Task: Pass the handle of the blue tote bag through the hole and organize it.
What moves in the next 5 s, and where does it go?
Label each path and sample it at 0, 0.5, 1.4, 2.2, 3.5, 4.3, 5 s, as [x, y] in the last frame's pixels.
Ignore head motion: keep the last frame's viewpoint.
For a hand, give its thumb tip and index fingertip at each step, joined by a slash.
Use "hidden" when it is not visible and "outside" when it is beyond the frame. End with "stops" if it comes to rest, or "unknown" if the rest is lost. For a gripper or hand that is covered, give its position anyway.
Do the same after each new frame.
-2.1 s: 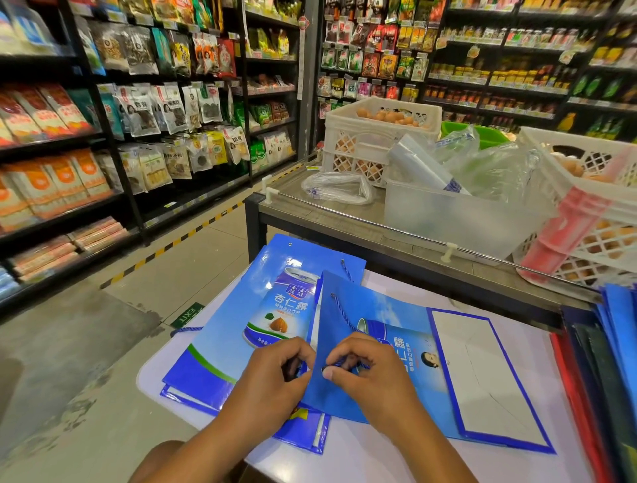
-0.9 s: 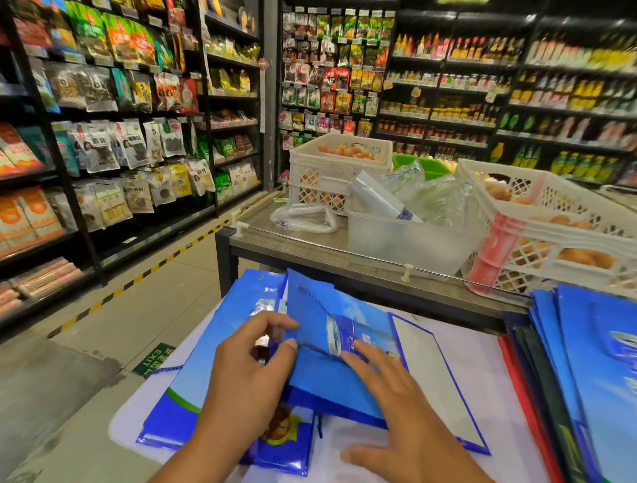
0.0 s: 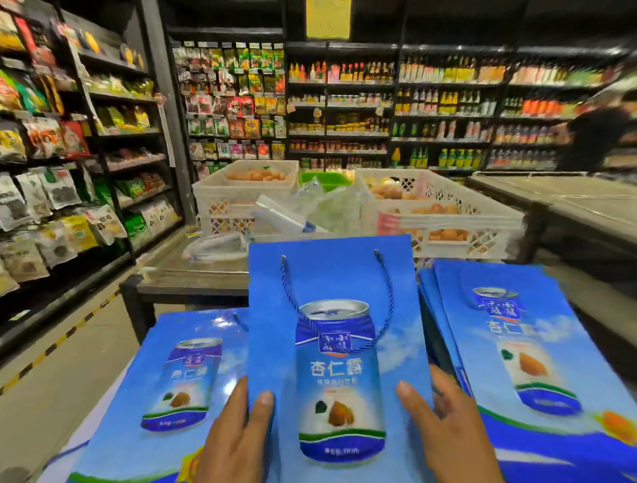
blue almond-drink tote bag with rope handles: [338, 368] [608, 352] [628, 346] [534, 345] [313, 357] stops
blue almond-drink tote bag with rope handles: [174, 403] [174, 403] [174, 403] [174, 403] [177, 417] [261, 422] [251, 405]
left hand: [261, 404]/[256, 387] [415, 324]/[414, 336] [528, 373]/[508, 335] [425, 349]/[424, 315] [178, 479]/[181, 467] [177, 401]/[186, 389] [176, 415]/[161, 416]
right hand: [399, 395]/[391, 372] [537, 339]/[560, 369] [535, 367]/[531, 335] [486, 366]/[483, 332] [256, 353]/[239, 354] [257, 425]/[260, 408] [272, 374]/[278, 378]

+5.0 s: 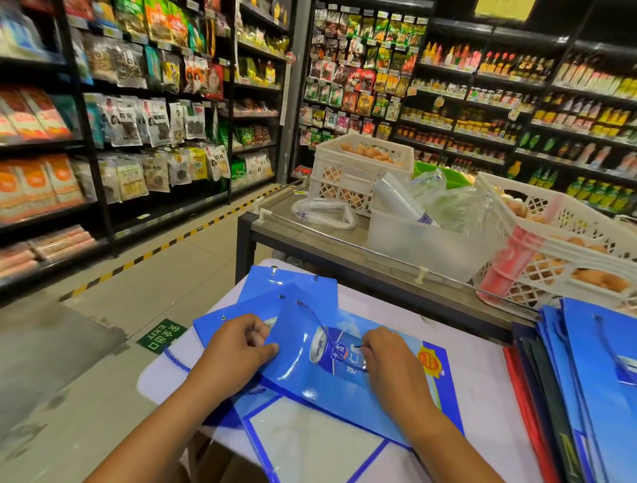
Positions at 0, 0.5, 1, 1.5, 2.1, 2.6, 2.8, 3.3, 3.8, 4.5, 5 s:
blue almond-drink tote bag with rope handles: [358, 368] [372, 375] [371, 374] [371, 373] [375, 368] [401, 315] [415, 321] [380, 385] [389, 390] [390, 388] [395, 389]
left hand: [276, 346]/[265, 341] [276, 364]/[273, 354] [264, 366]/[277, 360] [265, 381]/[276, 378] [262, 364]/[269, 354] [272, 362]/[271, 378] [262, 355]/[265, 371] [266, 356]/[270, 364] [255, 357]/[263, 355] [282, 385]/[284, 389] [298, 400]/[299, 397]
right hand: [360, 347]/[365, 353] [288, 363]/[289, 363] [280, 368]/[280, 365] [284, 379]/[287, 378] [293, 434]/[285, 378] [364, 295]/[332, 259] [373, 250]/[335, 220] [284, 346]/[265, 321] [348, 339]/[353, 336] [311, 376]/[309, 376] [321, 402]/[318, 400]

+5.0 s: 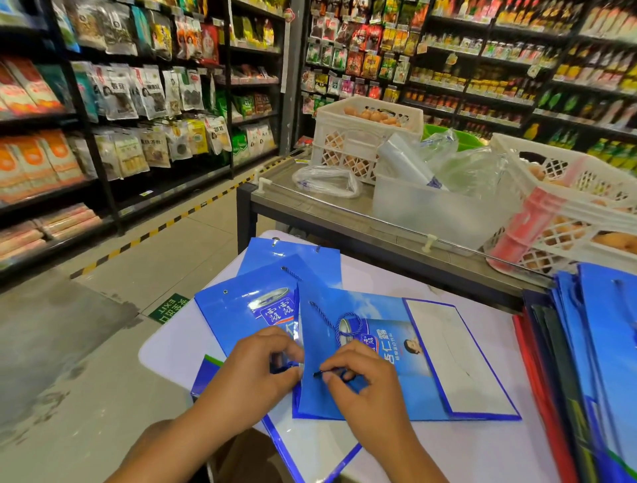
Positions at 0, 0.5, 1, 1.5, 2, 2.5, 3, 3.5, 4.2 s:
blue almond-drink tote bag with rope handles: [400, 359] [407, 354] [413, 353] [415, 351] [421, 357] [421, 358] [407, 355] [455, 306] outside
left hand: [301, 370]/[301, 366] [309, 367]/[303, 357] [316, 368]/[310, 364] [306, 381]/[306, 370] [302, 377]/[306, 380] [312, 362]/[313, 346] [315, 359]/[319, 352] [336, 267]/[353, 246] [498, 342]/[515, 339]
right hand: [324, 371]/[320, 370] [326, 369]/[326, 368] [314, 377]/[315, 369] [320, 372]/[317, 374] [324, 375]/[322, 374] [331, 366]/[326, 369] [350, 430]/[344, 363] [493, 364]/[476, 329] outside

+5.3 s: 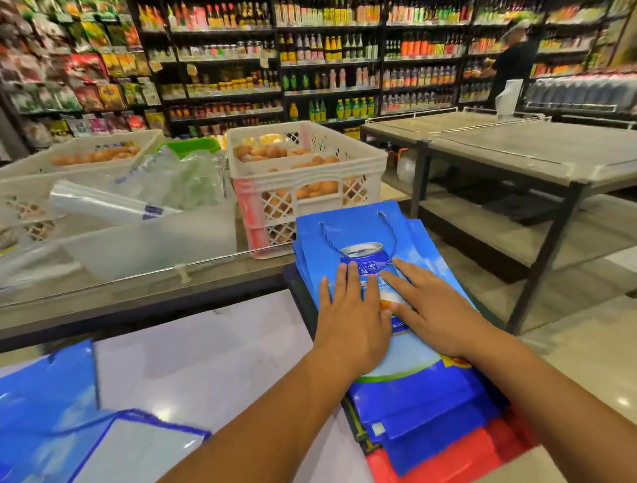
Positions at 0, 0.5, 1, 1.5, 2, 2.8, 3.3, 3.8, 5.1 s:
blue almond-drink tote bag with rope handles: [383, 314] [376, 306] [197, 341] stops
blue tote bag with folded white base: [75, 448] [75, 448] outside outside outside [143, 456] [145, 457] [153, 451] [137, 462]
left hand: [387, 302]/[370, 269] [386, 303]/[372, 269] outside/[29, 455] outside outside outside outside outside outside
right hand: [391, 302]/[384, 269] [392, 295]/[385, 267] [166, 429]/[138, 409] [135, 408]/[131, 415] [101, 383]/[96, 390] outside outside outside outside

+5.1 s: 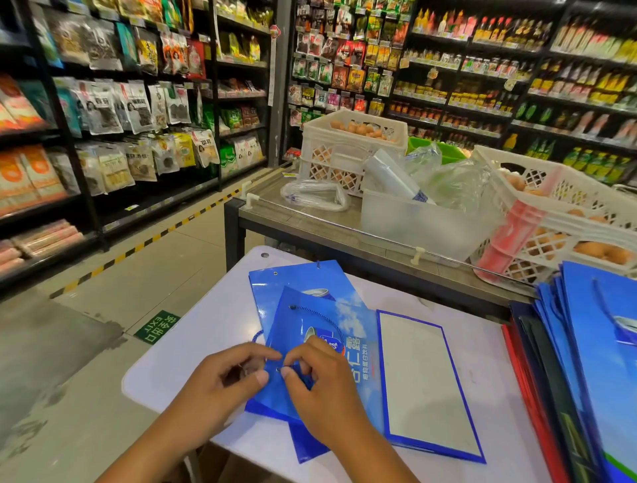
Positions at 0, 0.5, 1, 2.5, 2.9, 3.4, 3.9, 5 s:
blue tote bag with folded white base: [366, 373] [349, 376] [374, 321] [362, 381] [369, 381] [373, 387] [376, 385] [379, 377]
left hand: [268, 373]/[279, 357] [246, 365]/[256, 353] [255, 357]/[247, 322] [250, 360]/[260, 356] [248, 362]/[252, 360] [266, 370]/[269, 368] [253, 356]/[267, 353] [274, 364]/[287, 355]
right hand: [280, 365]/[284, 367] [295, 429]/[282, 362] [335, 331]/[316, 305] [272, 364]/[241, 322] [295, 347]/[292, 348] [298, 390]/[296, 354] [303, 360]/[302, 363] [293, 371]/[293, 371]

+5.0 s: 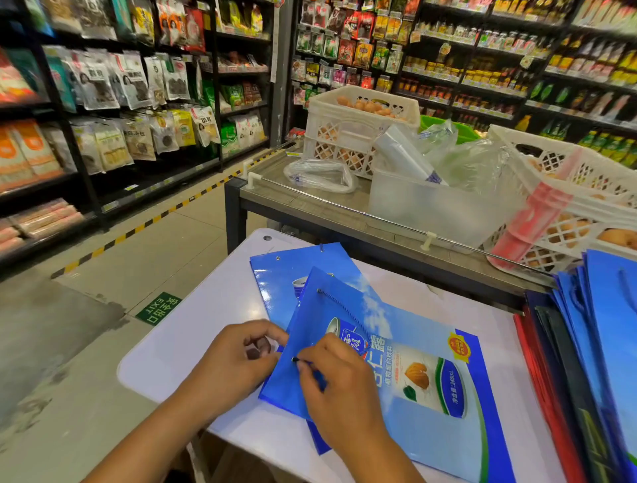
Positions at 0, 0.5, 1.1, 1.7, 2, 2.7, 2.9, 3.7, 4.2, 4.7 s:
blue tote bag with folded white base: [388, 368] [385, 370] [389, 370] [395, 373] [456, 363] outside outside outside outside outside
left hand: [277, 353]/[291, 344] [276, 368]/[284, 365] [275, 365]/[286, 366] [287, 348]/[291, 338] [380, 312]/[395, 306] [538, 323]/[553, 323] [615, 357]/[552, 350] outside/[630, 341] outside [618, 369]/[627, 330]
right hand: [297, 360]/[297, 360] [295, 364]/[292, 363] [300, 359]/[299, 363] [296, 427]/[297, 347] [417, 387]/[418, 343] outside outside outside outside outside

